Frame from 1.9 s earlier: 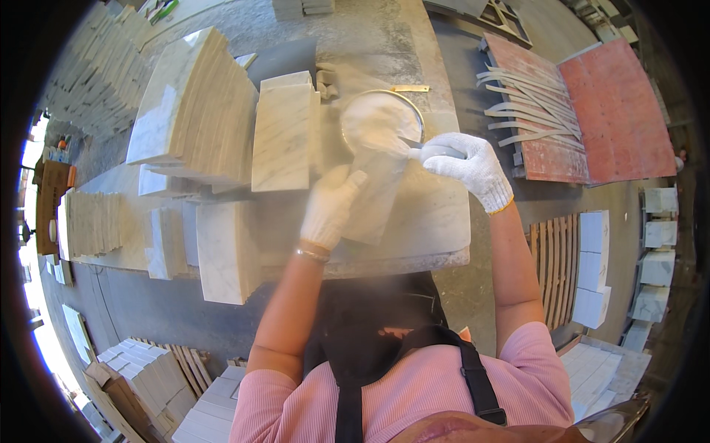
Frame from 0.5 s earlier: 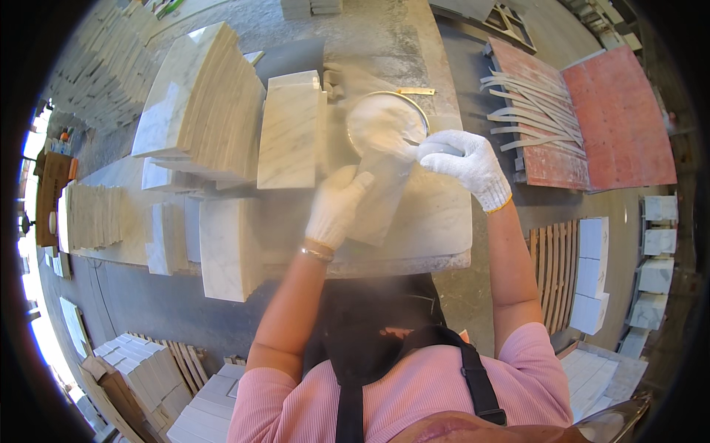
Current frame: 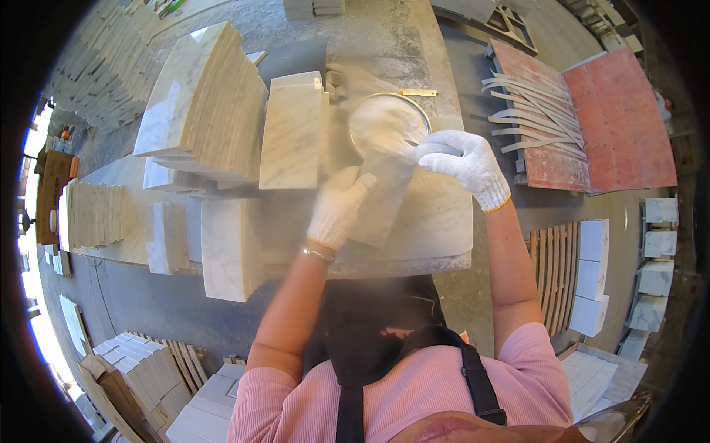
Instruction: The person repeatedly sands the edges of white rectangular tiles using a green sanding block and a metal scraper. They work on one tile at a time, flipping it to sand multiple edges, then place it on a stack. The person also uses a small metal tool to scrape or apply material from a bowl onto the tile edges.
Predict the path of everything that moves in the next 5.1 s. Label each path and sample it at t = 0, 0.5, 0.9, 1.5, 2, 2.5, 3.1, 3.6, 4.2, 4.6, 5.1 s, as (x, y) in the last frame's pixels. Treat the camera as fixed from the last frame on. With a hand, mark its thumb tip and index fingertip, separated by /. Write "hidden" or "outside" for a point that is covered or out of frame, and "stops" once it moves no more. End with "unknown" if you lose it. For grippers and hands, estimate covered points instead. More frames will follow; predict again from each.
white marble tile: (379, 199) (380, 199) (380, 199) (380, 199) (380, 200) (379, 196) (372, 196) (374, 194) (361, 185) (370, 183) (369, 173)
small glue bottle: (416, 154) (412, 153) (410, 150) (406, 149) (407, 147) (473, 111) (444, 124) stops
left hand: (371, 177)/(371, 176) (370, 175)/(372, 175) (370, 176)/(373, 176) (371, 177)/(373, 180) (371, 177)/(373, 178) (369, 177)/(372, 177) (364, 173)/(365, 171) (366, 174)/(363, 172) (351, 161)/(356, 163) (362, 164)/(367, 161) (370, 160)/(359, 159)
right hand: (425, 159)/(421, 151) (421, 159)/(418, 149) (419, 156)/(415, 149) (414, 159)/(410, 146) (414, 152)/(410, 145) (469, 116)/(470, 104) (460, 143)/(462, 124) (452, 196)/(444, 189) (409, 142)/(414, 138) (410, 144)/(403, 137) (408, 138)/(403, 135)

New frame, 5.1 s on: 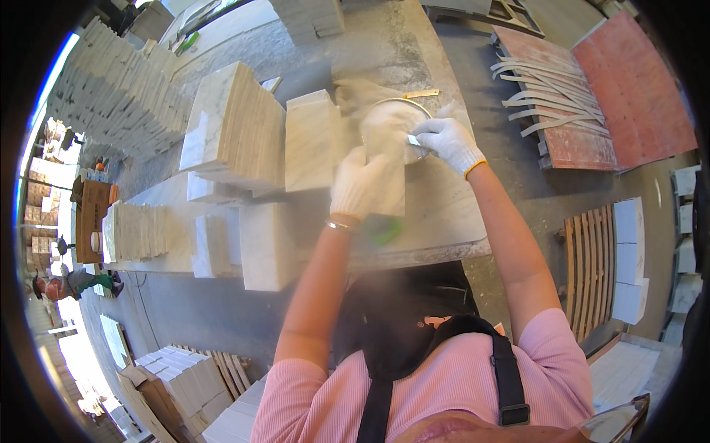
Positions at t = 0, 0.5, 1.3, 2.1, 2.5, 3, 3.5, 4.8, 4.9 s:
white marble tile: (385, 172) (385, 166) (383, 163) (417, 176) (432, 194) (444, 203) (461, 215) stops
metal scraper blade: (414, 141) (406, 123) (395, 120) (470, 171) (501, 245) (510, 218) (494, 198) (481, 222) (481, 224)
left hand: (383, 160)/(375, 161) (389, 153)/(375, 157) (386, 156)/(373, 151) (420, 160)/(420, 152) (445, 186)/(446, 172) (445, 219)/(453, 183) (461, 235)/(471, 205) stops
right hand: (417, 136)/(413, 135) (416, 127)/(413, 119) (407, 123)/(402, 114) (479, 187)/(474, 177) (505, 254)/(500, 249) (515, 231)/(514, 214) (504, 207)/(498, 195) (496, 233)/(490, 220) (496, 235)/(490, 222)

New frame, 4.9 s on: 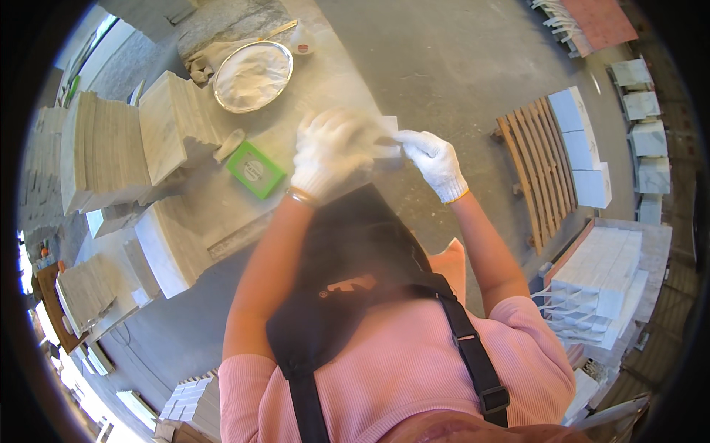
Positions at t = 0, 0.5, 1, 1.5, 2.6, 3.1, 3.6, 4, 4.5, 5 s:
metal scraper blade: (386, 141) (381, 127) (388, 118) (386, 152) hidden hidden hidden hidden hidden hidden
green sanding block: (255, 171) (255, 171) (255, 171) (255, 171) (255, 171) (238, 155) (437, 129) (411, 133) (405, 118) (412, 134)
right hand: (409, 148)/(397, 135) (401, 137)/(390, 125) (409, 131)/(399, 118) (406, 156)/(397, 146) (277, 86)/(281, 81) (254, 184)/(238, 150) (430, 131)/(430, 101) (408, 122)/(408, 105) (403, 111)/(410, 93) (405, 124)/(411, 104)

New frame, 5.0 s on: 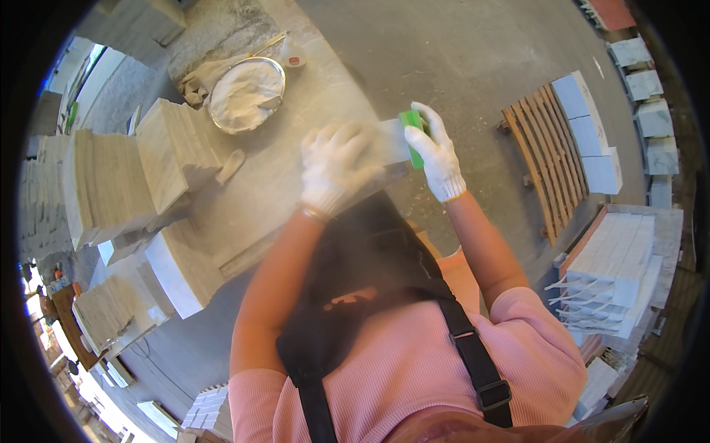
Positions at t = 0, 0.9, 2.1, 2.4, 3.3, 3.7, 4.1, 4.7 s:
green sanding block: (414, 138) (414, 148) (392, 104) (385, 124) (406, 128) (408, 129) (411, 133) (422, 126)
left hand: (374, 168)/(369, 133) (375, 167)/(369, 135) (357, 166)/(352, 131) (357, 166)/(353, 131) (371, 168)/(365, 135) (375, 168)/(369, 135) stops
right hand: (406, 129)/(411, 107) (408, 135)/(413, 114) (381, 118)/(393, 94) (375, 133)/(387, 102) (402, 120)/(404, 102) (405, 121)/(410, 101) (404, 129)/(411, 105) (419, 113)/(417, 97)

